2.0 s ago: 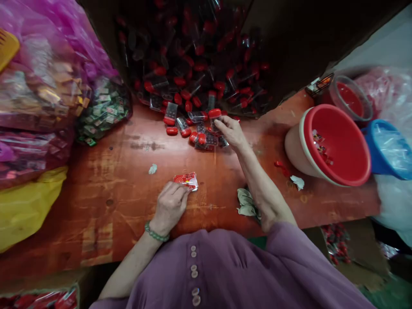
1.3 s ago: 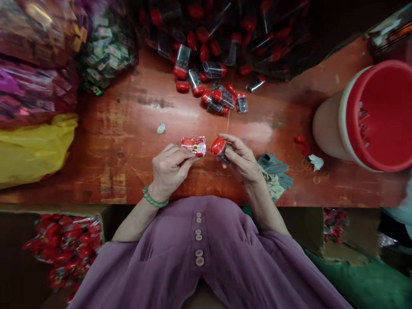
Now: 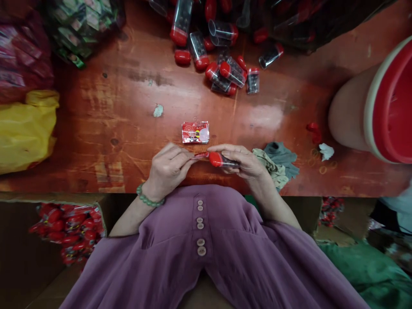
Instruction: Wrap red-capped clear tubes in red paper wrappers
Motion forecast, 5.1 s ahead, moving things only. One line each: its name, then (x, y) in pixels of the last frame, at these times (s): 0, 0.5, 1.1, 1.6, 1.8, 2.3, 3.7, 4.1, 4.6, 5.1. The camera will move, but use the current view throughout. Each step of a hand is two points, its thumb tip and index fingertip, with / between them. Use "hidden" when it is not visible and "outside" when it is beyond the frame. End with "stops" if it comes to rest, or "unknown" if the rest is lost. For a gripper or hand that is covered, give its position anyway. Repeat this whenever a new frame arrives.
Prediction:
red-capped clear tube: (223, 161) (219, 155) (223, 150) (227, 151) (223, 155) (216, 163) (206, 162) (203, 163) (202, 159) (204, 159)
red printed wrapper: (200, 156) (201, 154) (203, 156) (205, 159) (204, 160) (203, 163) (191, 159) (189, 159) (187, 154) (189, 151)
left hand: (197, 159)/(196, 159) (196, 157)/(201, 156) (203, 156)/(200, 157) (204, 161)/(203, 160) (205, 164)/(202, 161) (206, 166)/(205, 166) (198, 159)/(199, 159) (202, 159)/(200, 160) (197, 158)/(197, 157) (199, 154)/(199, 160)
right hand: (221, 153)/(208, 151) (222, 147)/(213, 142) (220, 156)/(216, 139) (223, 158)/(218, 141) (220, 161)/(214, 146) (215, 169)/(206, 158) (209, 159)/(200, 152) (203, 163)/(197, 152) (202, 158)/(197, 150) (198, 161)/(197, 148)

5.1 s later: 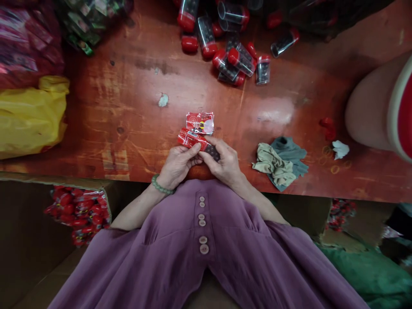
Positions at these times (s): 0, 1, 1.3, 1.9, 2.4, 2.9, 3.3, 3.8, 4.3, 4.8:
red-capped clear tube: (207, 149) (203, 146) (204, 145) (203, 146) (197, 143) (195, 140) (197, 140) (188, 140) (189, 144) (192, 147)
red printed wrapper: (192, 141) (178, 136) (178, 135) (177, 135) (176, 128) (180, 124) (182, 128) (174, 126) (186, 142) (191, 146)
left hand: (203, 144)/(202, 150) (197, 140)/(200, 134) (200, 144)/(201, 136) (198, 143)/(200, 136) (192, 138)/(193, 135) (195, 134)/(193, 132) (194, 138)/(197, 140) (185, 134)/(190, 134) (190, 145)/(201, 145) (202, 152)/(212, 144)
right hand: (201, 151)/(201, 139) (203, 153)/(199, 142) (202, 152)/(201, 143) (198, 155)/(198, 145) (191, 151)/(191, 142) (191, 147)/(188, 138) (189, 148)/(187, 146) (191, 149)/(190, 139) (195, 157)/(200, 150) (195, 163)/(206, 158)

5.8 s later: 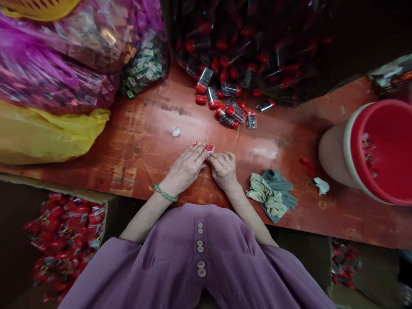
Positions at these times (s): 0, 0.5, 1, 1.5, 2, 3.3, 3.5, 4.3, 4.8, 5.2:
red-capped clear tube: (236, 112) (236, 112) (236, 112) (234, 114) (236, 122) (222, 181) (222, 181) (218, 180) (215, 172) (200, 166)
red printed wrapper: (205, 149) (206, 153) (206, 148) (206, 150) (206, 146) (203, 173) (204, 173) (207, 177) (201, 165) (187, 157)
left hand: (202, 163)/(208, 151) (205, 159)/(210, 156) (209, 155)/(208, 157) (207, 152)/(205, 158) (206, 151)/(204, 152) (204, 180)/(207, 178) (204, 180)/(207, 177) (207, 185)/(212, 182) (197, 178)/(188, 152) (197, 164)/(198, 163)
right hand: (210, 160)/(204, 158) (261, 187)/(263, 178) (264, 186)/(267, 195) (236, 126)/(238, 116) (237, 124)/(233, 115) (219, 174)/(209, 172) (218, 173)/(208, 170) (213, 171)/(207, 174) (218, 163)/(211, 163) (204, 167)/(196, 159)

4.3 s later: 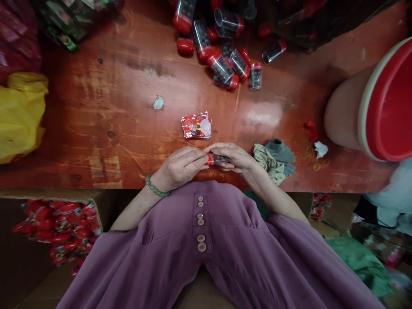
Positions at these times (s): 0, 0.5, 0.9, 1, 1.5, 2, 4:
red-capped clear tube: (218, 159) (216, 152) (197, 147) (197, 144) (200, 141) (200, 144) hidden
red printed wrapper: (206, 159) (197, 145) (179, 138) (179, 134) (185, 131) (187, 135) hidden
left hand: (207, 166)/(212, 163) (195, 163)/(178, 131) (193, 147)/(194, 144) (193, 144)/(192, 140) (195, 142)/(194, 139) (201, 149)/(202, 146) unknown
right hand: (212, 150)/(205, 153) (219, 141)/(209, 141) (202, 148)/(191, 139) (198, 149)/(193, 134) (199, 150)/(195, 140) (195, 158)/(199, 137) (202, 138)/(198, 128)

